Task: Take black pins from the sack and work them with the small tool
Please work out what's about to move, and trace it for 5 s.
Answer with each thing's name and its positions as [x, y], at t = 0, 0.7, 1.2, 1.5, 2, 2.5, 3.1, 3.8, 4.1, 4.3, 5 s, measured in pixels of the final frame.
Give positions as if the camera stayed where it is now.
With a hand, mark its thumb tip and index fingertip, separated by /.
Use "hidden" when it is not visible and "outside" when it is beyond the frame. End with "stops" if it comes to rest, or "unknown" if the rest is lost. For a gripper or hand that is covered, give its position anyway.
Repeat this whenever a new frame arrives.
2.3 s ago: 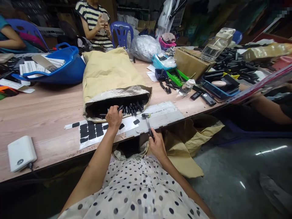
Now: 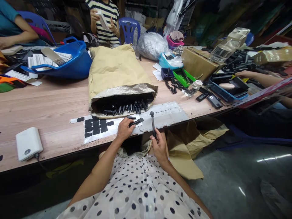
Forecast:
small hammer: [153, 125] [152, 125] [152, 125] [152, 126] [152, 126] [145, 131] [140, 131] [151, 124] stops
black pin: [135, 123] [140, 134] hidden hidden hidden hidden hidden hidden hidden hidden hidden
black pin: [130, 117] [130, 117] [130, 117] [129, 118] [135, 122] [134, 122] [133, 122] [136, 122] [136, 136] hidden hidden
left hand: [133, 125]/[135, 122] [137, 136]/[139, 134] [133, 130]/[134, 127] [126, 120]/[127, 117] [133, 124]/[134, 121] [134, 124]/[134, 122] [133, 124]/[134, 122] [134, 124]/[135, 123] [136, 137]/[137, 135] [135, 146]/[136, 146] [131, 132]/[131, 130]
right hand: [152, 137]/[154, 127] [151, 135]/[152, 127] [150, 135]/[152, 127] [150, 136]/[151, 127] [151, 135]/[151, 127] [145, 141]/[142, 136] [141, 141]/[139, 136] [149, 133]/[150, 125] stops

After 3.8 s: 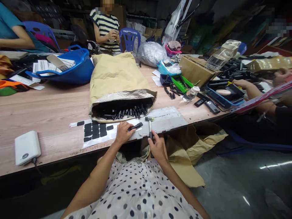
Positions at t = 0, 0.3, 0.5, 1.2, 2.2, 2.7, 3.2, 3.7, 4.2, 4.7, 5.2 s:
small hammer: [150, 129] [149, 130] [149, 129] [150, 129] [149, 129] [151, 129] [144, 134] [139, 136] [152, 129] stops
black pin: [135, 127] [136, 141] hidden hidden hidden hidden hidden hidden hidden hidden hidden
black pin: hidden hidden hidden hidden [136, 126] [134, 127] [135, 126] [134, 127] [135, 127] [140, 138] hidden
left hand: [134, 129]/[134, 127] [136, 141]/[137, 140] [135, 151]/[135, 151] [130, 137]/[130, 134] [137, 128]/[136, 127] [133, 128]/[134, 127] [133, 127]/[134, 127] [133, 129]/[134, 128] [133, 129]/[134, 128] [139, 140]/[140, 139] [135, 152]/[135, 150]
right hand: [148, 138]/[150, 130] [148, 138]/[149, 130] [148, 138]/[149, 130] [148, 139]/[149, 130] [148, 138]/[149, 130] [149, 141]/[149, 132] [147, 145]/[144, 136] [144, 147]/[140, 138] [153, 141]/[153, 132] stops

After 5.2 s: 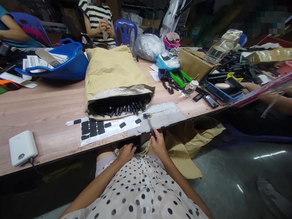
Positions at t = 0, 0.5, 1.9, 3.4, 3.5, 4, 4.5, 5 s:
left hand: [134, 148]/[134, 146] [137, 147]/[138, 146] [132, 125]/[132, 122] [131, 125]/[132, 123] [131, 125]/[132, 123] [133, 125]/[133, 125] [133, 146]/[135, 147] [123, 118]/[123, 119]

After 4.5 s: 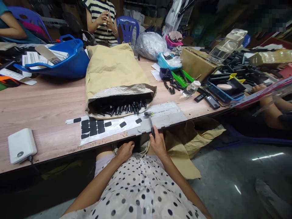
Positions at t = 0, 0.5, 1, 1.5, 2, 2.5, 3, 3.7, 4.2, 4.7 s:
small hammer: [151, 124] [151, 124] [150, 124] [151, 124] [150, 124] [143, 131] [141, 130] [150, 125] stops
black pin: hidden hidden hidden [130, 121] [133, 123] [133, 122] [132, 123] [132, 122] [138, 137] hidden
left hand: [133, 146]/[135, 146] [124, 117]/[123, 118] [110, 103]/[107, 105] [126, 122]/[126, 120] [131, 125]/[132, 123] [131, 124]/[132, 122] [131, 125]/[133, 122] [131, 125]/[132, 122] [137, 139]/[139, 136] [134, 149]/[134, 146]
right hand: [151, 134]/[151, 124] [150, 134]/[151, 124] [150, 134]/[150, 124] [150, 134]/[151, 124] [149, 134]/[150, 125] [146, 141]/[143, 131] [144, 141]/[141, 131] [150, 136]/[150, 126] stops

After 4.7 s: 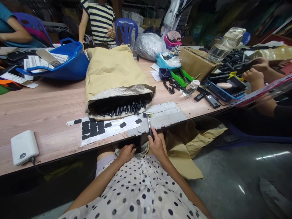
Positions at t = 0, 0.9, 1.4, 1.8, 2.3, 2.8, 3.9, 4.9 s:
small hammer: [149, 125] [149, 125] [149, 125] [148, 127] [146, 130] [141, 131] [151, 125] [151, 125]
black pin: hidden hidden [133, 122] [133, 122] [133, 122] [132, 123] [138, 129] hidden
left hand: [134, 149]/[135, 146] [107, 111]/[105, 108] [133, 124]/[133, 122] [132, 124]/[133, 123] [133, 124]/[133, 122] [132, 125]/[133, 123] [137, 130]/[138, 128] [118, 105]/[113, 102]

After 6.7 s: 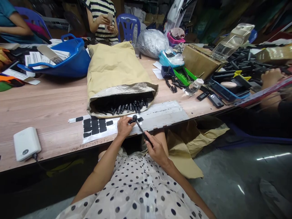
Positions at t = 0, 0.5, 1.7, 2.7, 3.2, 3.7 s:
small hammer: [141, 129] [150, 124] [150, 125] [149, 124] [146, 128] [145, 130]
left hand: [133, 123]/[134, 121] [133, 123]/[134, 121] [137, 146]/[138, 146] [131, 125]/[132, 122] stops
right hand: [146, 141]/[142, 130] [153, 136]/[151, 127] [152, 135]/[150, 126] [151, 135]/[150, 126] [151, 140]/[148, 130] [150, 140]/[146, 130]

